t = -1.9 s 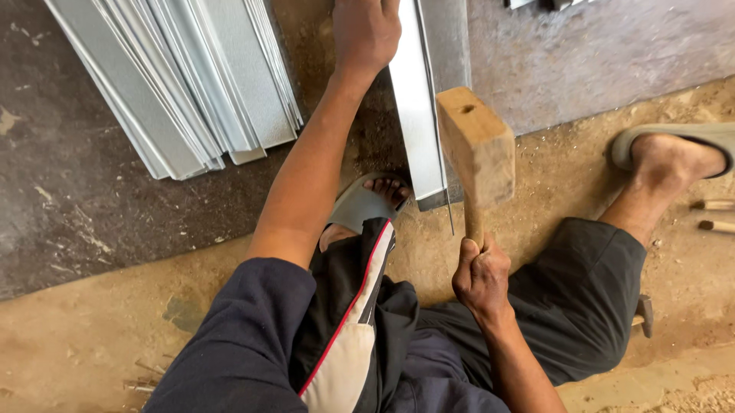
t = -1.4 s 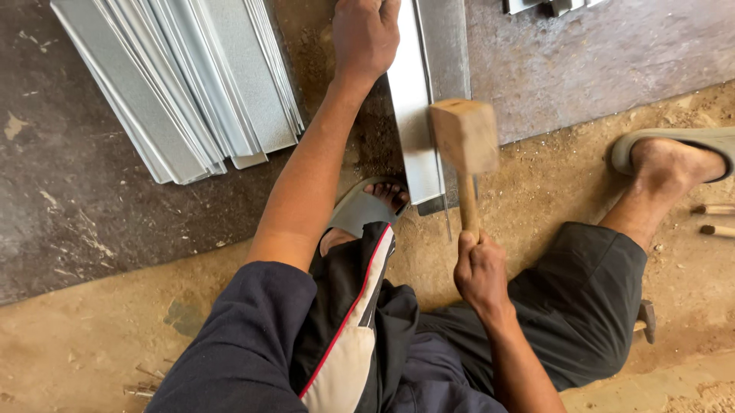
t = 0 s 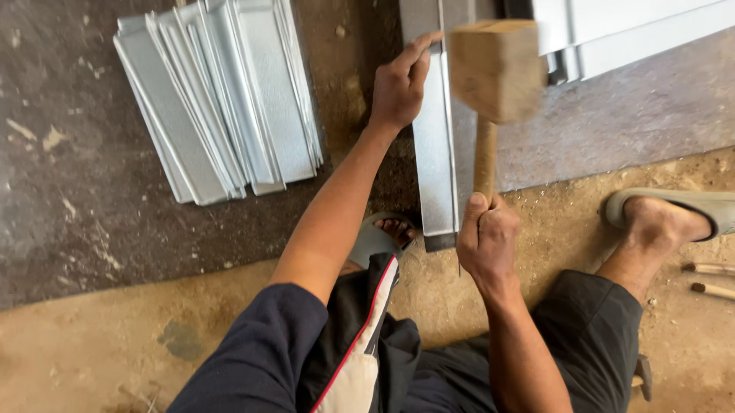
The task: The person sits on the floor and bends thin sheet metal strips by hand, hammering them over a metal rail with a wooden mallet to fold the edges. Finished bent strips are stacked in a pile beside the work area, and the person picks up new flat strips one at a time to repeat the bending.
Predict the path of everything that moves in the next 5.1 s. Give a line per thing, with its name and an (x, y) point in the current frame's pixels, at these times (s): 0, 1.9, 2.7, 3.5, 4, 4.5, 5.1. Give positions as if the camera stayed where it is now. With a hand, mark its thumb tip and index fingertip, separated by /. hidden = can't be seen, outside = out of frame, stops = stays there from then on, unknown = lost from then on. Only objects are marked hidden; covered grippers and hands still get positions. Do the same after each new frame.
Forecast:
wooden mallet: (493, 103) (534, 236) stops
galvanized sheet metal strip: (434, 143) hidden (430, 199) (464, 177) (485, 177) (482, 171) (467, 197)
thin metal wire: (448, 115) hidden (305, 73) (464, 146) (464, 182) (448, 164) (467, 184)
right hand: (476, 187)/(473, 218) (511, 273)/(525, 283) (490, 234)/(497, 240) (469, 242)/(464, 235) (504, 270)/(513, 272) (461, 235)/(463, 231) (476, 260)/(466, 272)

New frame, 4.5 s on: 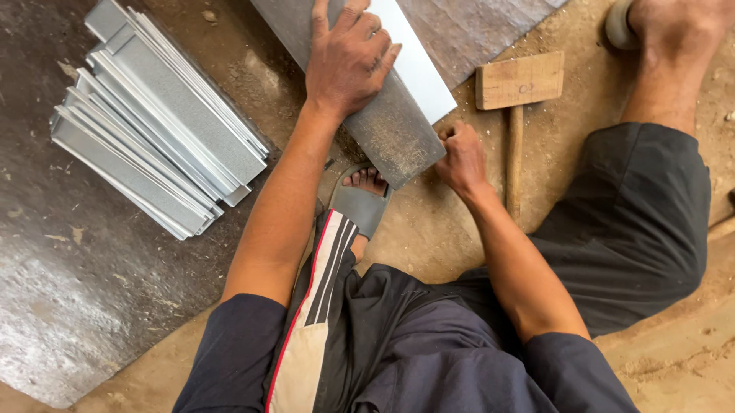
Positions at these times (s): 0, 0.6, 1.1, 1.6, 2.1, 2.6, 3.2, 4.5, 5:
wooden mallet: (518, 106) (518, 106) (518, 110) (505, 110) (467, 143) (478, 167) (470, 114) (425, 52) (483, 88)
galvanized sheet metal strip: (416, 63) (415, 100) (407, 91) (399, 73) (405, 87) (409, 93) (407, 87) (411, 87) (408, 72)
thin metal wire: (396, 75) (408, 87) (400, 80) (360, 8) (403, 84) (406, 88) (400, 76) (375, 20) (396, 53)
left hand: (397, 45)/(387, 41) (402, 56)/(388, 50) (388, 39)/(382, 33) (391, 34)/(383, 33) (391, 40)/(375, 57) (391, 39)/(383, 43) (392, 42)/(384, 38) outside outside/(356, 12)
right hand: (448, 142)/(446, 137) (460, 162)/(458, 179) (499, 159)/(521, 153) (495, 202)/(502, 222) (495, 221)/(498, 233) (501, 238)/(501, 251) (486, 196)/(486, 211) (462, 152)/(468, 178) (482, 173)/(476, 196)

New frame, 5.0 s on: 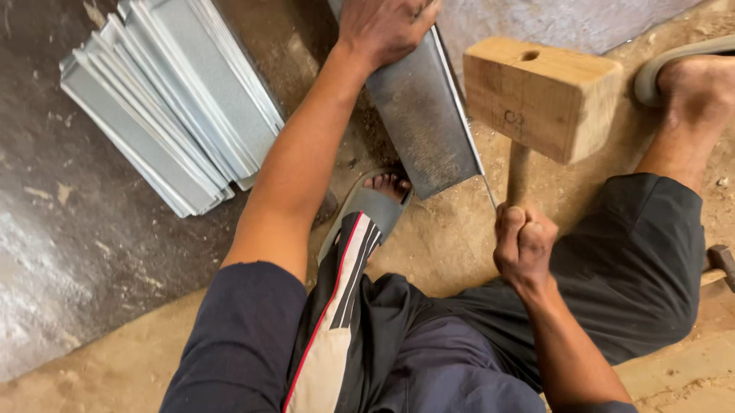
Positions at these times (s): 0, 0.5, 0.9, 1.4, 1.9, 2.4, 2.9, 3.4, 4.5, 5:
wooden mallet: (534, 120) (498, 147) (497, 149) (603, 7) outside outside outside (451, 16) (500, 60) (481, 86)
thin metal wire: (446, 69) (442, 62) (439, 55) (434, 28) (427, 19) (433, 37) (428, 27) (436, 52) stops
right hand: (517, 201)/(503, 222) (514, 225)/(516, 245) (512, 222)/(522, 240) (537, 140)/(508, 174) (510, 114)/(497, 153) (483, 121)/(487, 151) (487, 107)/(490, 138) (475, 117)/(484, 142) (508, 153)/(516, 184) (494, 175)/(504, 201)

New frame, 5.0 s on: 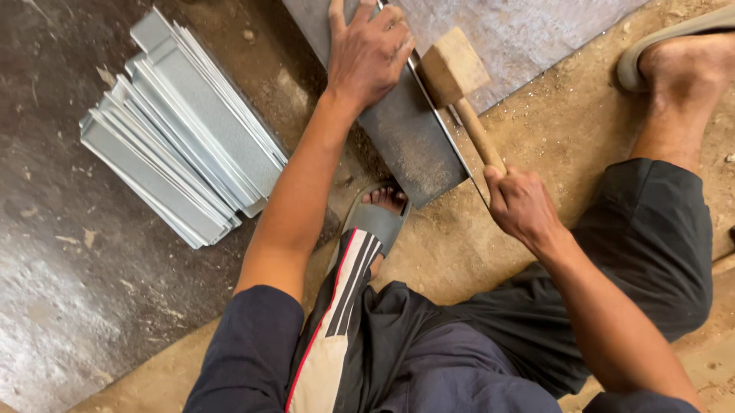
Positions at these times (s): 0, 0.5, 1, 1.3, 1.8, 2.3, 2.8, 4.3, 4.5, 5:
wooden mallet: (463, 92) (483, 143) (585, 105) (548, 121) (453, 67) (444, 99) (456, 166) (531, 153) stops
galvanized sheet metal strip: (431, 103) (442, 103) (455, 102) (406, 130) (393, 122) (394, 123) (386, 122) (364, 129) (366, 120) (318, 59)
thin metal wire: (413, 69) (434, 73) (456, 78) (401, 82) (379, 67) (380, 66) (385, 72) (322, 23) (324, 10) (348, 53)
small metal hammer with light wooden handle: hidden hidden hidden hidden hidden hidden hidden outside outside (607, 224)
right hand: (487, 175)/(501, 199) (510, 211)/(509, 227) (494, 187)/(496, 186) (483, 206)/(489, 199) (462, 165)/(465, 197) (473, 187)/(480, 209) (496, 232)/(497, 247) outside outside (572, 263)/(571, 277)

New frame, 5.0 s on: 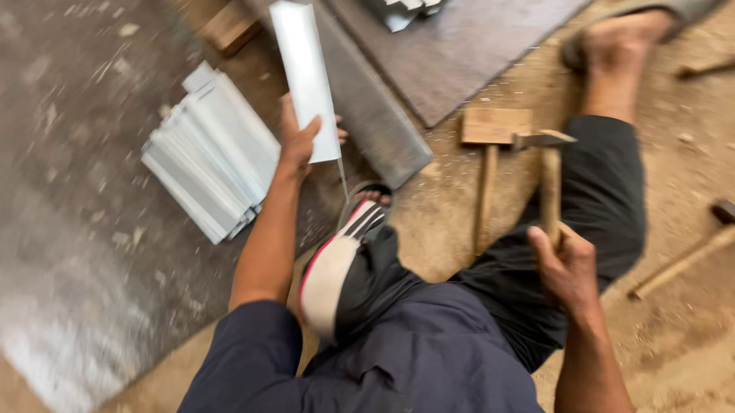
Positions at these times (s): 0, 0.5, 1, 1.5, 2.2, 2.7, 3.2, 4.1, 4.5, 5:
galvanized sheet metal strip: (305, 80) (349, 130) (342, 128) (341, 128) (338, 124) (337, 122) (336, 125) (336, 121) (330, 124) (335, 109)
thin metal wire: (327, 75) (389, 95) (387, 100) (385, 102) (388, 92) (388, 92) (387, 89) (381, 89) (385, 72) (369, 44)
small metal hammer with light wooden handle: (551, 184) (406, 155) (387, 133) (395, 126) (405, 121) (402, 117) (397, 114) (380, 142) (409, 114) (642, 251)
left hand: (320, 121)/(305, 95) (312, 175)/(319, 147) (304, 166)/(315, 144) (300, 161)/(311, 148) (300, 162)/(309, 145) (300, 161)/(311, 142) (298, 162)/(307, 141) (297, 158)/(307, 136) (305, 165)/(306, 141) (327, 140)/(330, 130)
right hand: (535, 230)/(540, 246) (425, 190)/(442, 198) (412, 173)/(428, 181) (417, 171)/(424, 174) (417, 158)/(432, 170) (419, 152)/(432, 169) (416, 158)/(424, 165) (392, 174)/(410, 184) (427, 165)/(431, 190) (641, 246)/(643, 255)

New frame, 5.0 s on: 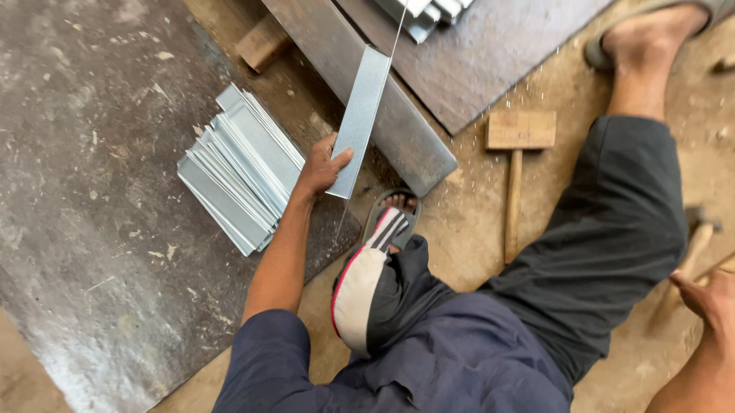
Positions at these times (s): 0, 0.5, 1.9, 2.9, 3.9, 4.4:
wooden mallet: (518, 153) (518, 153) (518, 153) (459, 63) (460, 48) (430, 73)
galvanized sheet metal strip: (359, 120) outside (425, 103) (427, 111) (426, 109) (429, 117)
thin metal wire: (392, 55) outside (391, 65) (400, 78) (406, 84) (418, 102)
small metal hammer with light wooden handle: (691, 255) (715, 286) hidden hidden hidden hidden
left hand: (352, 150)/(354, 141) (405, 45)/(411, 34) (442, 124)/(432, 115) (441, 131)/(441, 127) (446, 134)/(438, 137) (462, 157)/(463, 153)
right hand: (687, 250)/(691, 259) (429, 107)/(429, 92) (458, 156)/(455, 162) (480, 132)/(479, 157) (462, 116)/(477, 138) (464, 130)/(474, 153)

